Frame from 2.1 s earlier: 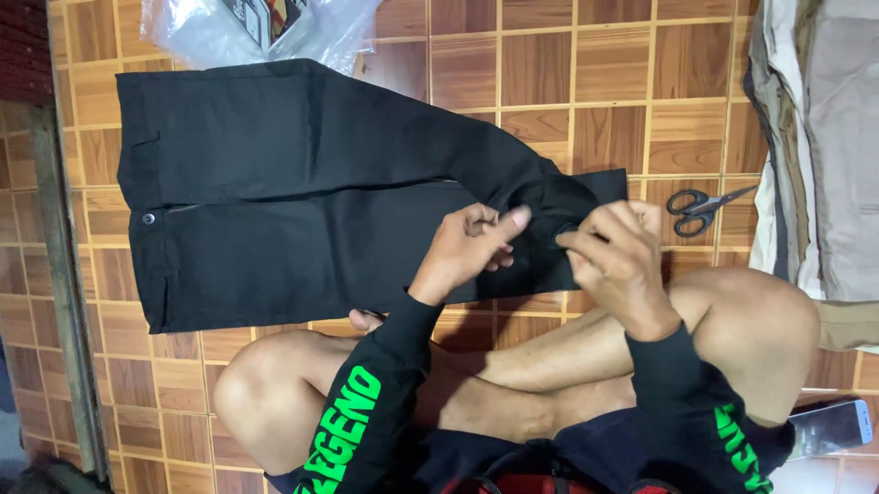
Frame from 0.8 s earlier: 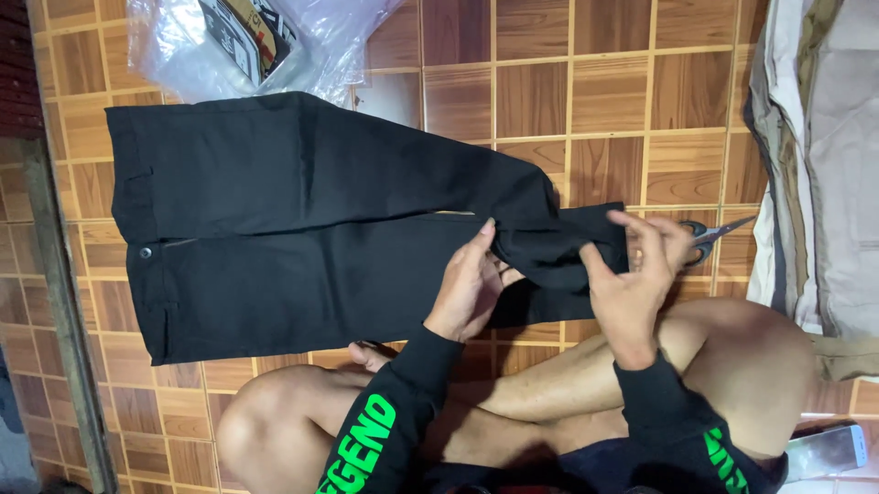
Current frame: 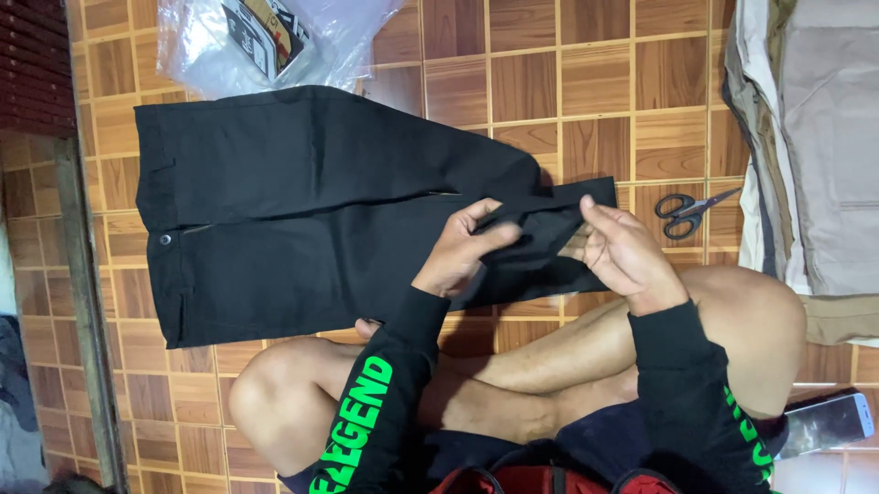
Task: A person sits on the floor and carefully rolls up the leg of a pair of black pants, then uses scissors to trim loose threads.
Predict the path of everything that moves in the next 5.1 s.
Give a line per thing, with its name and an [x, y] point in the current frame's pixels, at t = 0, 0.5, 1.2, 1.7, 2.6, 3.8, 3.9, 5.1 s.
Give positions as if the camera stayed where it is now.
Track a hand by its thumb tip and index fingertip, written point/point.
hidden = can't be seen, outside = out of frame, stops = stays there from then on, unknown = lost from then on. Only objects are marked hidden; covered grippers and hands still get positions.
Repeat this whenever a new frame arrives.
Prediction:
left hand: [521, 227]/[517, 213] [532, 252]/[530, 241] [513, 240]/[496, 243] [514, 239]/[498, 201] [497, 207]/[510, 209] [527, 229]/[540, 228] [527, 225]/[538, 225] [509, 205]/[519, 193]
right hand: [580, 201]/[562, 209] [569, 221]/[557, 220] [591, 221]/[583, 205] [566, 232]/[559, 214] [606, 205]/[573, 191] [602, 179]/[588, 204] [610, 173]/[594, 202] [617, 179]/[605, 188]

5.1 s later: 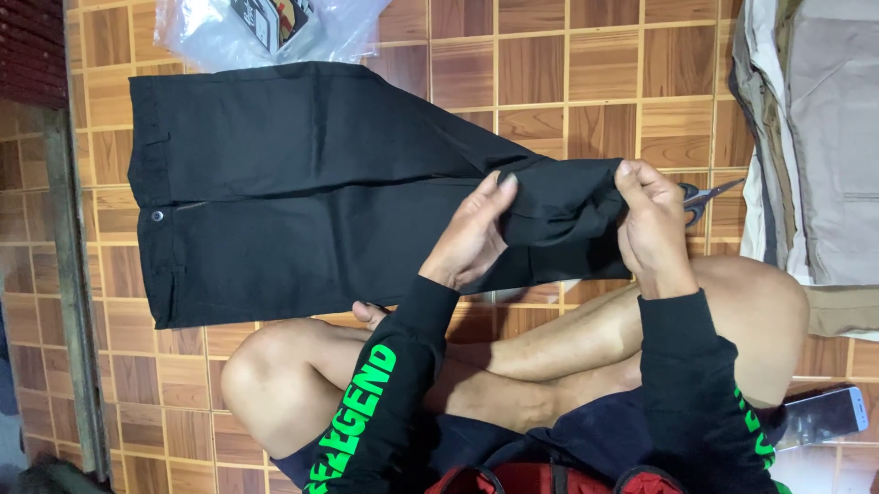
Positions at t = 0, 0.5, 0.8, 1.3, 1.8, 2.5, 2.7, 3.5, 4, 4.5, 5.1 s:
black pants: [363, 188] [362, 191] [362, 188] [362, 187] [360, 186] [360, 187] [360, 186] [365, 187] [363, 189] [363, 188] [385, 184]
left hand: [517, 182]/[527, 171] [534, 215]/[532, 185] [504, 185]/[505, 162] [527, 218]/[506, 162] [549, 240]/[549, 180] [561, 223]/[552, 198] [552, 210]/[548, 188] [524, 195]/[523, 170] [505, 180]/[516, 163] [551, 222]/[540, 178] [520, 178]/[528, 173]
right hand: [625, 162]/[612, 170] [631, 163]/[636, 161] [551, 210]/[570, 179] [536, 226]/[548, 233] [603, 179]/[606, 179] [564, 197]/[569, 178] [578, 189]/[600, 171] [553, 204]/[568, 176] [555, 212]/[567, 186] [574, 208]/[573, 180] [592, 201]/[612, 180]

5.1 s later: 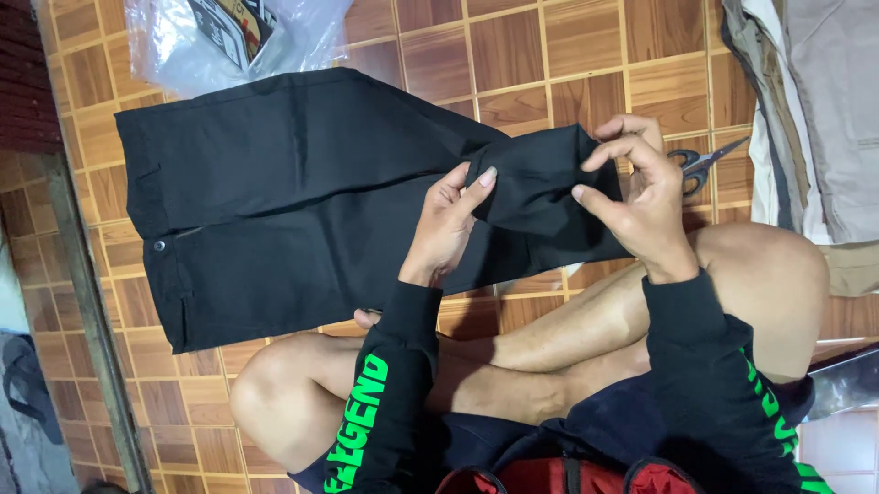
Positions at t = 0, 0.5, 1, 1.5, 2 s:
left hand: [495, 174]/[503, 167] [519, 202]/[515, 168] [494, 229]/[491, 189] [527, 218]/[521, 206] [530, 241]/[498, 195]
right hand: [574, 188]/[591, 164] [557, 175]/[554, 180] [539, 224]/[518, 170] [580, 179]/[573, 164] [661, 155]/[694, 125]

